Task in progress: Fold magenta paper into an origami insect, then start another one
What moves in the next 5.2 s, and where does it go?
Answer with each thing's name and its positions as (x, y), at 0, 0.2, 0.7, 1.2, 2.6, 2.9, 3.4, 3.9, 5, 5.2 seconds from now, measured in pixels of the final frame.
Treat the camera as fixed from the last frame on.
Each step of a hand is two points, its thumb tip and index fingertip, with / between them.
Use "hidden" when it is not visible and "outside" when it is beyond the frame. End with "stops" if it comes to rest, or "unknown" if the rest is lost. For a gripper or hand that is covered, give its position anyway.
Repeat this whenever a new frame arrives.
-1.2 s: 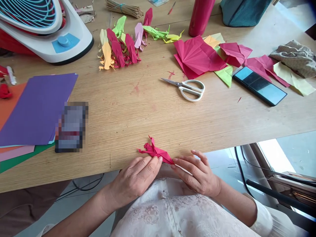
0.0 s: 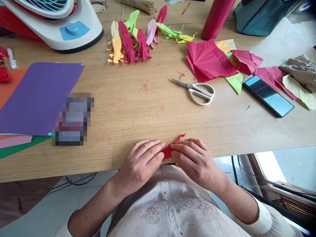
magenta origami insect: (168, 151) (169, 148) (169, 148) (169, 149) (164, 149) stops
left hand: (160, 159)/(166, 155) (162, 157)/(167, 152) (161, 156)/(166, 153) (158, 156)/(164, 154) (150, 151)/(153, 154) (149, 150)/(151, 155) (148, 149)/(151, 154) (143, 162)/(152, 153) (149, 149)/(152, 153) (150, 150)/(154, 153)
right hand: (176, 158)/(170, 155) (175, 154)/(169, 152) (175, 154)/(169, 153) (174, 156)/(169, 157) (166, 152)/(168, 156) (166, 151)/(166, 151) (169, 152)/(164, 153) stops

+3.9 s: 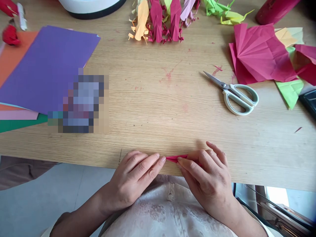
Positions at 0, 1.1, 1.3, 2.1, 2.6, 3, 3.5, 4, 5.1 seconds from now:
magenta origami insect: (178, 158) (178, 158) (177, 158) (177, 158) (177, 158) (176, 158) (176, 158) (177, 158) (184, 159)
left hand: (153, 167)/(166, 161) (162, 155)/(165, 161) (164, 156)/(168, 161) (156, 156)/(161, 158) (166, 155)/(165, 155) (167, 155)/(174, 157) (155, 172)/(169, 160) (169, 189)/(172, 160) (178, 193)/(178, 161)
right hand: (184, 162)/(179, 163) (184, 162)/(179, 164) (184, 163)/(179, 163) (183, 163)/(179, 164) (182, 162)/(180, 164) (182, 162)/(179, 163) (183, 161)/(179, 162) (183, 161)/(179, 162) (197, 175)/(189, 174)

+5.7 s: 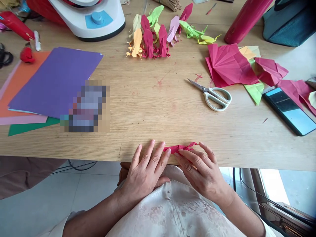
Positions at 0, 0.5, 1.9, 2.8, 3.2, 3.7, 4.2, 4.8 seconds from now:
magenta origami insect: (176, 149) (176, 149) (179, 149) (179, 149) (181, 150) (176, 151) (177, 152) (181, 156)
left hand: (172, 178)/(170, 151) (171, 175)/(170, 150) (176, 179)/(173, 152) (174, 180)/(174, 152) (175, 181)/(174, 152) (180, 175)/(173, 149) (183, 175)/(176, 147) (181, 179)/(174, 151)
right hand: (184, 165)/(175, 157) (184, 167)/(176, 157) (193, 163)/(186, 153) (190, 166)/(179, 161) (199, 163)/(192, 153) (184, 162)/(177, 151) (184, 163)/(177, 152) (180, 169)/(177, 154)

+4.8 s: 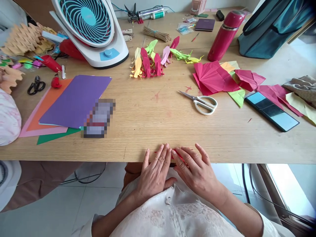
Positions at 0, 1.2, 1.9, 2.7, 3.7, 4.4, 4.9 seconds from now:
magenta origami insect: (177, 155) (168, 160) (161, 91) (165, 92) (165, 91) (162, 94) (152, 90)
left hand: (178, 176)/(171, 151) (161, 168)/(164, 152) (161, 96)/(161, 101) (167, 96)/(166, 102) (167, 98)/(168, 103) (167, 100)/(167, 105) (160, 95)/(158, 101)
right hand: (177, 166)/(172, 153) (180, 164)/(172, 160) (180, 83)/(179, 72) (164, 102)/(166, 106) (164, 103)/(169, 109) (163, 107)/(168, 112) (173, 105)/(174, 111)

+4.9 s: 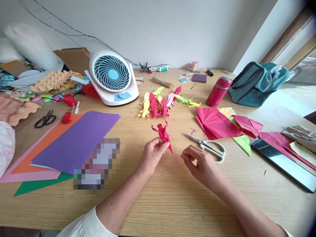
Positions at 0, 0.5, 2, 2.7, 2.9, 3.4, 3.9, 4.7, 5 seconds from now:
magenta origami insect: (164, 136) (157, 133) (172, 144) (153, 131) stops
white-handled scissors: (206, 145) (204, 144) (188, 149) (181, 174) stops
left hand: (172, 143)/(169, 147) (165, 137)/(163, 140) (178, 152)/(175, 155) (161, 135)/(161, 138) (161, 136)/(160, 139) stops
right hand: (185, 154)/(186, 160) (208, 150)/(211, 149) (176, 164)/(182, 157) (181, 177)/(182, 189) (177, 180)/(181, 189) (176, 180)/(182, 189) stops

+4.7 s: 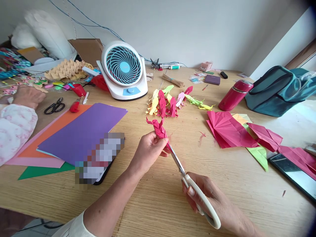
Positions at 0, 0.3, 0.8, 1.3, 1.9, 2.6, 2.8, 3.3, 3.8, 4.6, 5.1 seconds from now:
magenta origami insect: (161, 132) (160, 131) (160, 129) (162, 131) (165, 130) (166, 132) (167, 132) (168, 134) stops
white-handled scissors: (188, 182) (188, 181) (188, 180) (188, 180) (189, 177) stops
left hand: (170, 138)/(168, 142) (169, 137)/(168, 142) (168, 133)/(166, 139) (171, 136)/(167, 143) (170, 138)/(167, 144) (172, 141)/(171, 147) (172, 141)/(171, 147) (173, 144)/(171, 150) stops
right hand: (184, 187)/(189, 198) (182, 187)/(190, 200) (182, 186)/(190, 200) (183, 185)/(190, 200) (184, 182)/(191, 197) (184, 181)/(190, 196) (184, 181)/(192, 196) (182, 182)/(191, 194) stops

